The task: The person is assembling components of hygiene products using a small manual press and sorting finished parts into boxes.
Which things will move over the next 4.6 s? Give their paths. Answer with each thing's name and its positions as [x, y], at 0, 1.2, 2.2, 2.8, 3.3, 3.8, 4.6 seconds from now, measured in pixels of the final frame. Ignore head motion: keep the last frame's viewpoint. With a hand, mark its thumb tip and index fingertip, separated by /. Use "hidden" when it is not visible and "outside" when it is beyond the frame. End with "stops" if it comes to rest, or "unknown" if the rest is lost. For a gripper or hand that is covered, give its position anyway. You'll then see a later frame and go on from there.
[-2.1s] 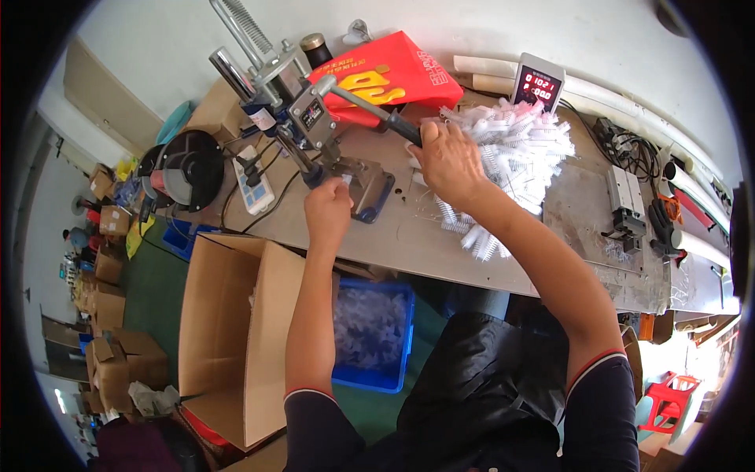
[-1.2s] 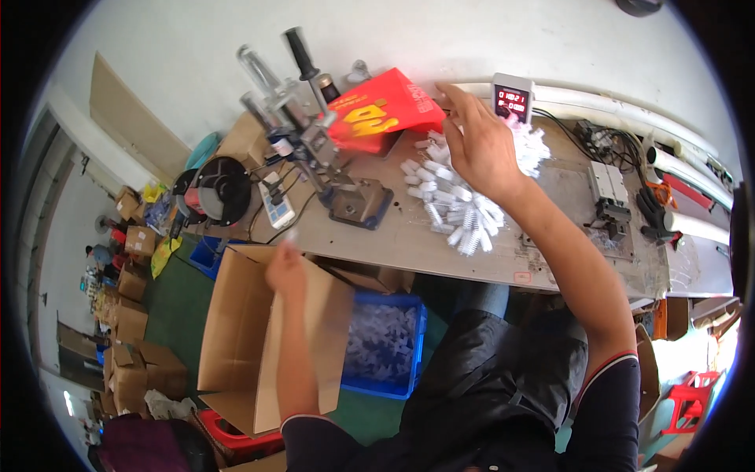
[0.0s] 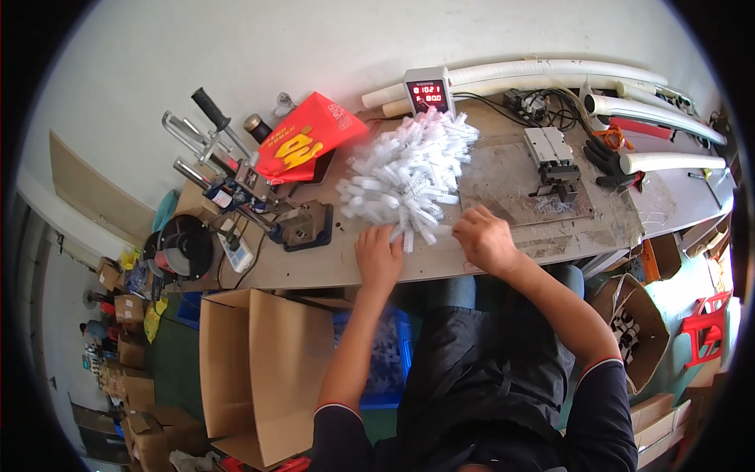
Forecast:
small white bristle brush: hidden [557, 200] [557, 198] [554, 192] [551, 192] [548, 191] [472, 180]
left hand: [399, 239]/[391, 228] [497, 208]/[500, 198] unknown
right hand: [460, 236]/[462, 235] [560, 213]/[562, 217] [560, 212]/[561, 216] [559, 206]/[561, 211] stops

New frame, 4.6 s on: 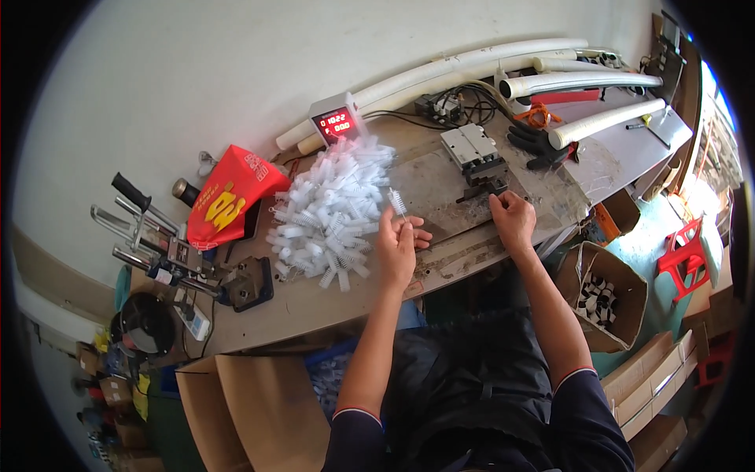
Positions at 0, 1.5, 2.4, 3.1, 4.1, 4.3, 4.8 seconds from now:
small white bristle brush: [396, 202] [442, 214] [221, 365] hidden hidden hidden hidden
small brown snack piece: hidden hidden hidden hidden [332, 259] [414, 420] hidden
left hand: [407, 222]/[397, 205] [429, 226]/[432, 216] [233, 377]/[228, 373] [254, 229]/[249, 222] [327, 282]/[301, 196] [405, 453]/[451, 335] [367, 314]/[353, 301]
right hand: [493, 197]/[498, 203] [451, 202]/[444, 200] [439, 230]/[432, 227] [434, 240]/[429, 235] [432, 249]/[426, 244] [433, 245]/[428, 240] [430, 241]/[425, 235]

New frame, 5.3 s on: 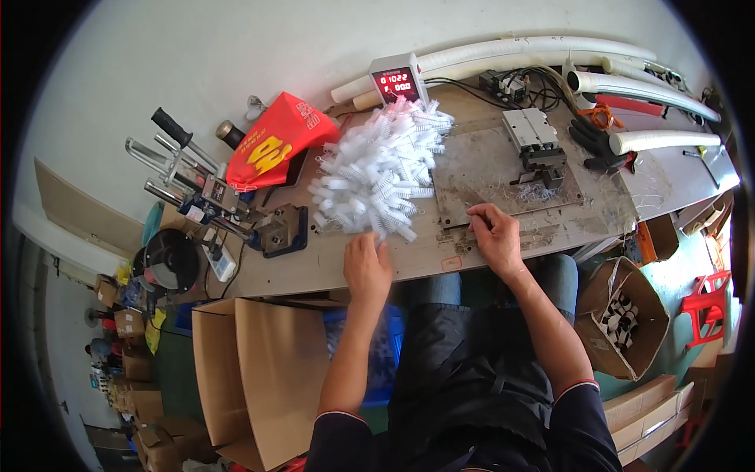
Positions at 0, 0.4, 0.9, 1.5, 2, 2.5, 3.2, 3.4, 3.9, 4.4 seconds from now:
bunch of white bristle brushes: hidden hidden hidden hidden hidden [370, 231] [375, 226] [371, 238] [388, 230] [371, 245]
left hand: [385, 246]/[375, 237] [379, 259]/[369, 251] [403, 220]/[368, 211] [384, 220]/[368, 214] [393, 215]/[365, 204] [377, 235]/[362, 221] [379, 233]/[369, 221] [380, 240]/[374, 225] [401, 240]/[380, 221] [377, 252]/[373, 231]
right hand: [476, 218]/[472, 211] [473, 221]/[471, 214] [459, 235]/[460, 226] [417, 225]/[403, 212] [417, 224]/[399, 204] [412, 227]/[404, 206] [403, 234]/[404, 209] [402, 232]/[403, 212] [404, 232]/[405, 214] [406, 226]/[404, 213]

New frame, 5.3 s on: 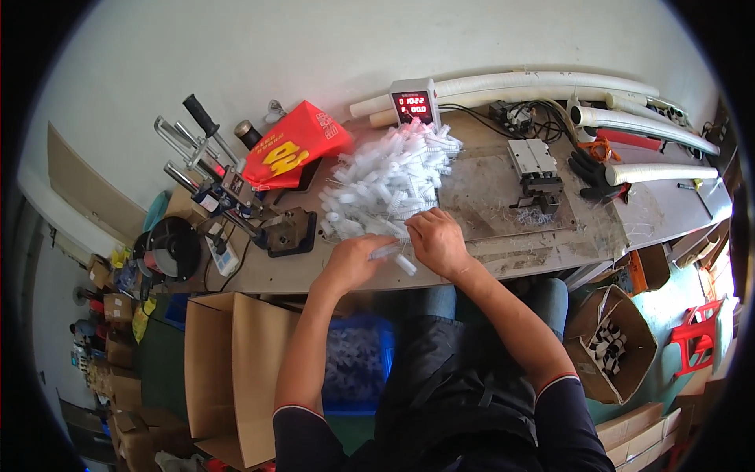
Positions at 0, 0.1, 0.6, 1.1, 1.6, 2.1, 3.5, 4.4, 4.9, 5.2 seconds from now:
bunch of white bristle brushes: [383, 251] [385, 249] [368, 252] [391, 242] [411, 247] [477, 242] [478, 183] [481, 188] [512, 209] [515, 209]
small white bristle brush: hidden hidden hidden [414, 236] [429, 227] [502, 219] [543, 211] [539, 206] [534, 205] [538, 201]
left hand: [384, 261]/[393, 242] [385, 261]/[397, 238] [373, 255]/[367, 244] [389, 249]/[388, 232] [419, 249]/[416, 243] [488, 247]/[485, 244] [483, 188]/[475, 181] [484, 190]/[479, 182] [507, 212]/[510, 200] [505, 213]/[513, 199]
right hand: [410, 232]/[410, 225] [414, 233]/[415, 227] [416, 245]/[420, 237] [428, 239]/[432, 237] [438, 234]/[437, 235] [499, 236]/[495, 240] [548, 225]/[550, 228] [544, 215]/[551, 223] [543, 215]/[546, 223] [548, 213]/[550, 212]

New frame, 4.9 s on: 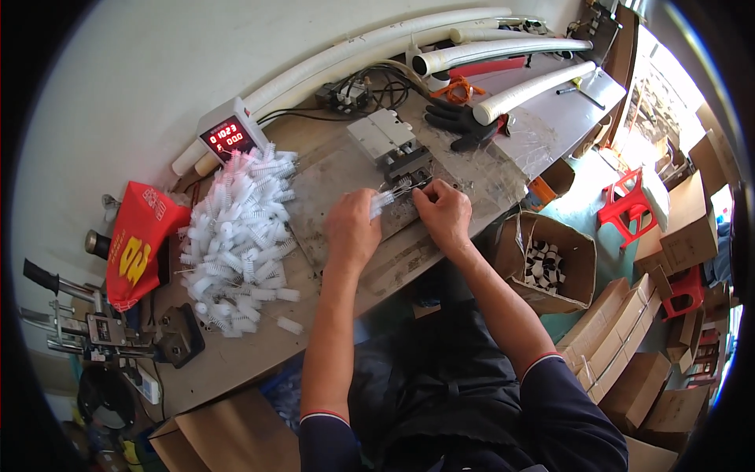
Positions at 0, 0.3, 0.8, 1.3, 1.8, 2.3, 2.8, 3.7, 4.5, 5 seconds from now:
bunch of white bristle brushes: [380, 203] [383, 202] [383, 208] [360, 205] [329, 208] [333, 207] [340, 209] [384, 212] [366, 216] [374, 224]
small white bristle brush: [403, 185] [407, 181] [405, 183] [399, 186] [347, 179] [351, 169] [370, 171] [412, 186] [401, 189] [415, 199]
small white bristle brush: hidden hidden hidden [403, 212] [411, 190] [413, 187] [407, 182] [420, 181] [409, 186] [418, 211]
left hand: [376, 209]/[374, 195] [374, 210]/[376, 193] [372, 214]/[378, 197] [364, 205]/[364, 193] [332, 213]/[325, 198] [334, 213]/[328, 202] [345, 204]/[338, 197] [382, 217]/[384, 202] [379, 215]/[374, 211] [383, 222]/[380, 215]
right hand: [418, 192]/[425, 197] [423, 190]/[425, 187] [411, 213]/[416, 210] [431, 221]/[441, 222] [426, 212]/[428, 212] [427, 208]/[430, 210] [422, 194]/[428, 201] [411, 195]/[417, 197] [421, 196]/[417, 183] [420, 199]/[415, 192]

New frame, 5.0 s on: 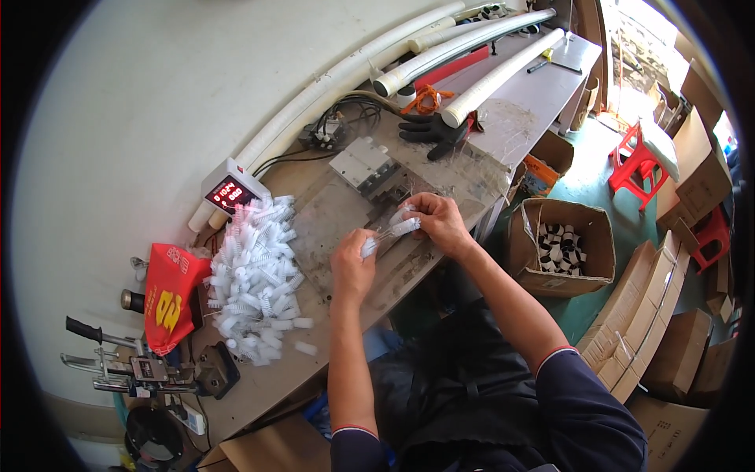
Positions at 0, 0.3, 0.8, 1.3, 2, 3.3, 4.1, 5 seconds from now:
bunch of white bristle brushes: [368, 247] [363, 247] [361, 243] [266, 392] [267, 442] [352, 351] [308, 387] [216, 392]
small white bristle brush: [406, 227] [403, 225] [398, 214] [410, 205] [384, 258] [365, 309] [298, 358] [208, 370]
left hand: [376, 243]/[372, 237] [372, 242]/[369, 235] [375, 236]/[370, 234] [268, 376]/[265, 374] [268, 427]/[265, 425] [355, 335]/[350, 335] [307, 372]/[303, 370] [216, 380]/[214, 375]
right hand: [404, 215]/[399, 210] [408, 215]/[403, 213] [412, 210]/[405, 206] [417, 201]/[413, 199] [390, 255]/[381, 251] [367, 296]/[358, 289] [296, 349]/[292, 351] [127, 300]/[128, 278]

